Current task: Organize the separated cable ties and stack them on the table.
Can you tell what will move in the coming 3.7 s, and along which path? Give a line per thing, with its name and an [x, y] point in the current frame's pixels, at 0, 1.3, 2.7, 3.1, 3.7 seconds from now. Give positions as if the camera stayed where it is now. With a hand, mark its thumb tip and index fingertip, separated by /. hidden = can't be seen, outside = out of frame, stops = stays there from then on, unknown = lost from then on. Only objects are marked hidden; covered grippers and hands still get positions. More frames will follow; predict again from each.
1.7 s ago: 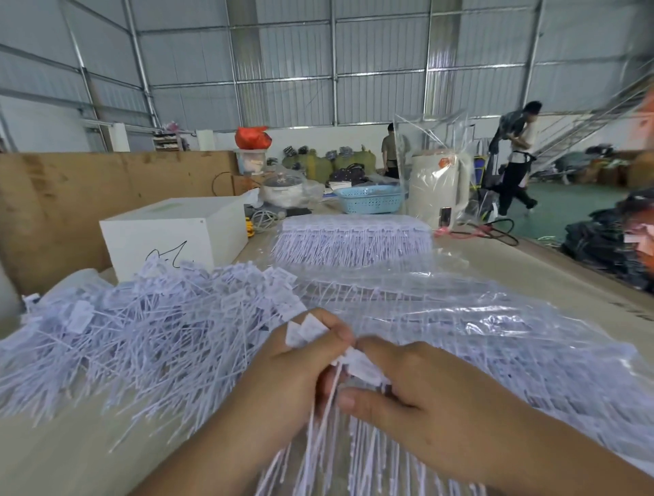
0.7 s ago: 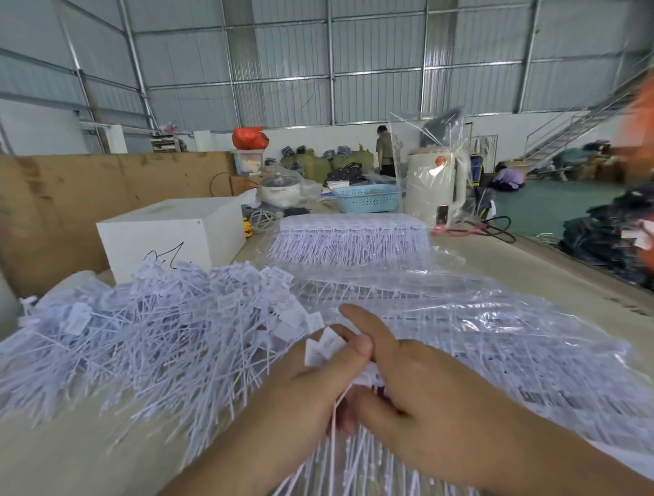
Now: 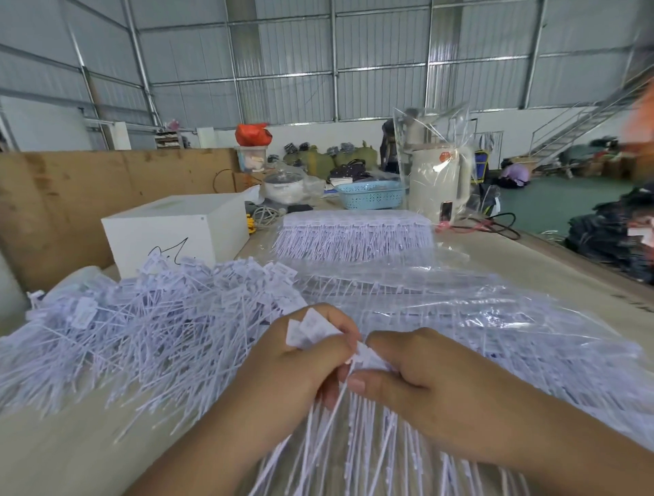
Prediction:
bunch of separated white cable ties: [312, 332] [286, 306] [296, 322] [232, 360] [287, 382]
strip of joined white cable ties: [370, 360] [498, 326] [360, 349] [349, 330] [351, 344]
left hand: [350, 343]/[357, 346] [324, 291]/[320, 321] [359, 328]/[340, 336] [268, 282]/[266, 309] [338, 318]/[334, 329]
right hand: [341, 373]/[372, 387] [352, 364]/[380, 358] [335, 356]/[362, 379] [327, 341]/[367, 355] [337, 357]/[383, 375]

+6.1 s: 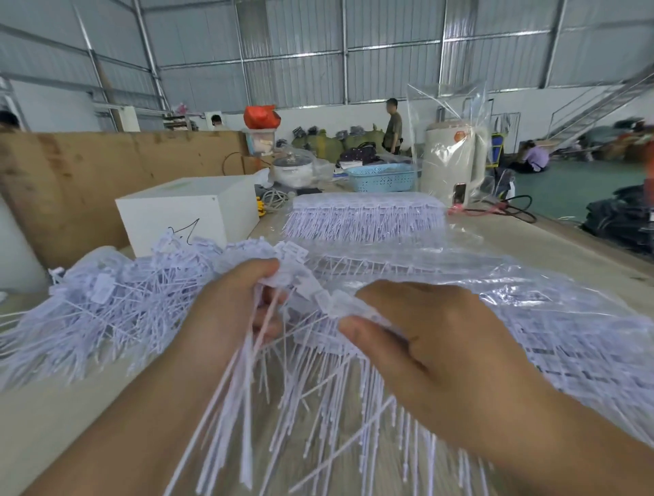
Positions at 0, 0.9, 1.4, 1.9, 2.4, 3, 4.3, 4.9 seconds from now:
bunch of separated white cable ties: [250, 343] [297, 349] [329, 346] [324, 349] [339, 304] [327, 330] [354, 302] [310, 278]
strip of joined white cable ties: [358, 310] [369, 324] [379, 315] [375, 322] [398, 280] hidden hidden hidden
left hand: [294, 264]/[301, 296] [341, 285]/[331, 311] [370, 276]/[382, 303] [361, 285]/[359, 313] [392, 280]/[399, 326] [386, 271]/[380, 285] [344, 252]/[365, 244] [351, 275]/[353, 287]
right hand: [343, 325]/[387, 345] [356, 326]/[389, 356] [351, 320]/[354, 295] [347, 326]/[350, 347] [380, 282]/[381, 300] [332, 324]/[349, 264] [345, 335]/[341, 350] [325, 344]/[321, 368]

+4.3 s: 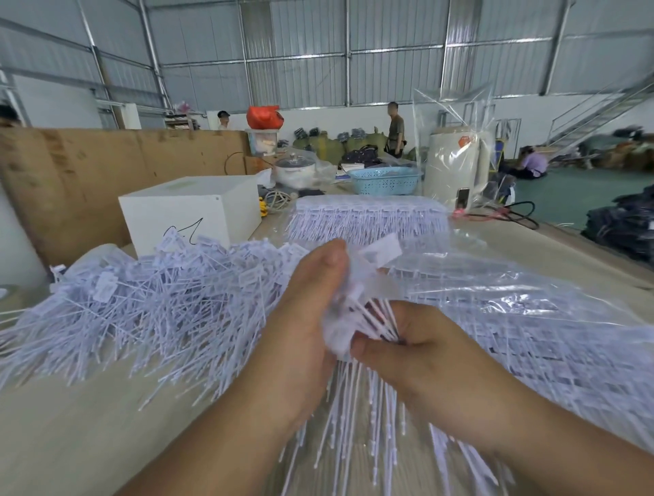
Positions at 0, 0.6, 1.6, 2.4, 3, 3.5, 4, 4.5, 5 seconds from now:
bunch of separated white cable ties: [366, 307] [321, 281] [277, 317] hidden hidden hidden hidden hidden hidden
strip of joined white cable ties: hidden hidden [385, 366] [388, 357] [395, 324] [387, 318] [390, 338] [378, 280] [357, 260]
left hand: [359, 257]/[377, 248] [363, 280]/[364, 291] [279, 272]/[259, 283] [310, 294]/[305, 286] [329, 315]/[331, 311] [322, 301]/[323, 303] [373, 310]/[380, 305] [277, 223]/[280, 216] [245, 229]/[247, 228]
right hand: [355, 340]/[351, 355] [335, 349]/[331, 373] [366, 362]/[375, 330] [400, 355]/[371, 328] [403, 323]/[410, 327] [387, 332]/[404, 352] [378, 381]/[388, 363] [423, 351]/[446, 390] [408, 292]/[429, 306]

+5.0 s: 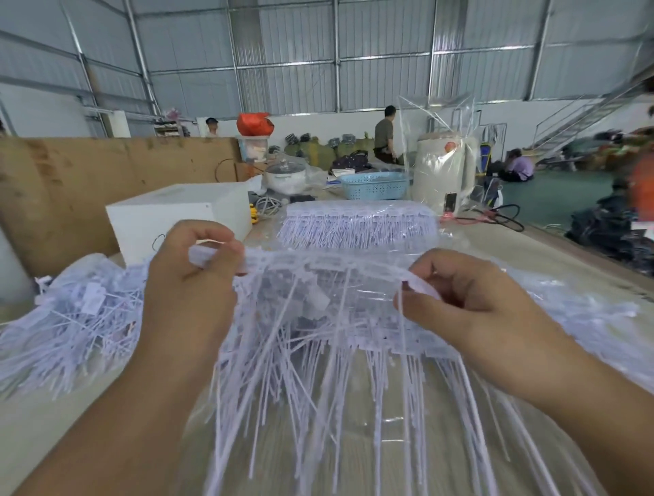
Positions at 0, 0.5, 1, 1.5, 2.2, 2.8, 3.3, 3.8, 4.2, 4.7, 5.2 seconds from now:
strip of joined white cable ties: [342, 268] [343, 299] [348, 306] [388, 325] [380, 294] [353, 315] [358, 336] [368, 315] [385, 303] [362, 337] [375, 340]
bunch of separated white cable ties: hidden hidden hidden hidden hidden hidden hidden hidden [313, 323] [336, 341] [348, 363]
left hand: [232, 239]/[234, 238] [223, 236]/[214, 234] [257, 262]/[260, 259] [357, 335]/[390, 307] [350, 310]/[358, 287] [335, 319]/[372, 294] [345, 328]/[344, 334] [375, 306]/[356, 318] [310, 276]/[314, 276] [360, 298]/[395, 322] [376, 323]/[369, 340]
right hand: [391, 298]/[412, 311] [385, 294]/[398, 310] [389, 289]/[396, 297] [350, 325]/[333, 290] [415, 294]/[405, 305] [341, 323]/[340, 345] [355, 339]/[355, 351] [361, 304]/[385, 345] [388, 282]/[398, 324] [365, 315]/[350, 275] [356, 349]/[394, 378]

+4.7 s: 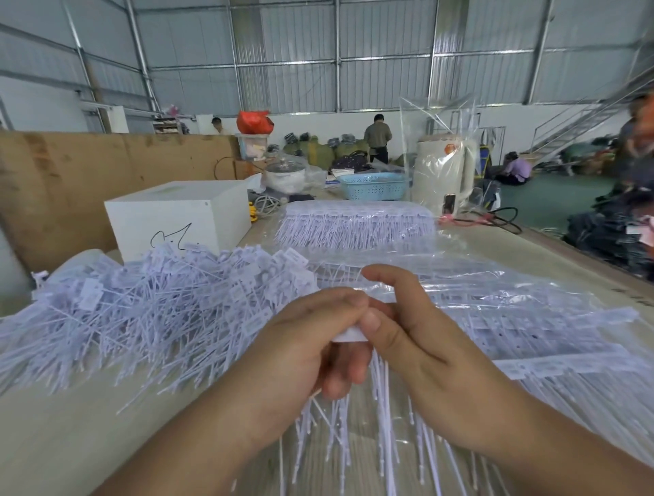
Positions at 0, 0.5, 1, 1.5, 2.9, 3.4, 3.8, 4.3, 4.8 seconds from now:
strip of joined white cable ties: [363, 335] [376, 339] [382, 307] [381, 321] [389, 327] [386, 339] [372, 335] [386, 333] [380, 329]
bunch of separated white cable ties: [337, 340] [348, 361] [326, 337] [347, 341] [352, 350] [350, 355] [346, 341] [353, 345] [340, 341]
left hand: [362, 297]/[396, 321] [377, 322]/[369, 339] [322, 276]/[326, 288] [371, 320]/[402, 317] [375, 309]/[399, 314] [380, 330]/[395, 335] [348, 321]/[371, 320] [382, 318]/[389, 333] [370, 318]/[375, 308]
right hand: [367, 313]/[351, 274] [357, 347]/[394, 377] [373, 286]/[399, 332] [356, 325]/[354, 260] [367, 330]/[361, 270] [354, 341]/[351, 276] [356, 345]/[372, 363] [353, 345]/[353, 348] [352, 342]/[362, 343]

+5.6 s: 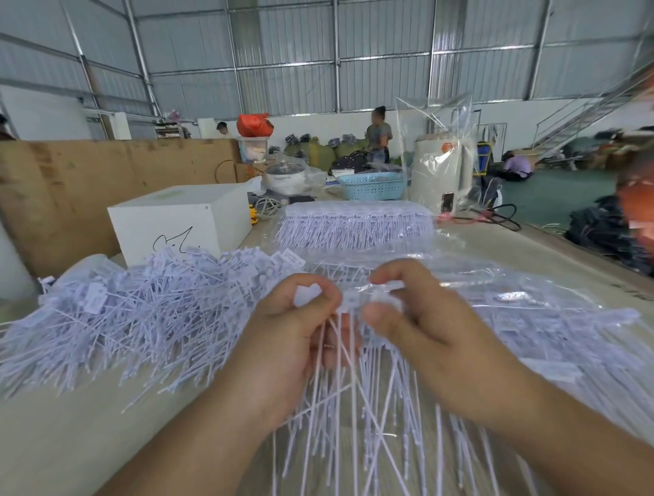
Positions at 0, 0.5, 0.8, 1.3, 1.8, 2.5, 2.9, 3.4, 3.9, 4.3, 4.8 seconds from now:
strip of joined white cable ties: [381, 304] [374, 334] [373, 324] [376, 306] [377, 327] [372, 322] [377, 294] [377, 337] [370, 313] [373, 326] [381, 342]
bunch of separated white cable ties: [325, 332] [329, 330] [328, 331] [326, 327] [335, 339] [316, 336] [267, 315] [329, 340] [319, 332] [328, 336] [336, 330]
left hand: [344, 291]/[344, 294] [370, 329]/[362, 317] [361, 319]/[358, 311] [351, 301]/[348, 289] [383, 313]/[369, 307] [344, 303]/[335, 287] [269, 260]/[274, 270] [360, 319]/[350, 296] [342, 299]/[340, 282] [349, 303]/[346, 287] [379, 351]/[362, 307]
right hand: [367, 303]/[365, 291] [335, 351]/[335, 320] [352, 333]/[389, 360] [360, 308]/[405, 338] [354, 344]/[345, 256] [349, 329]/[387, 350] [360, 295]/[388, 323] [334, 341]/[334, 284] [348, 315]/[389, 337] [343, 336]/[353, 322] [343, 349]/[338, 300]

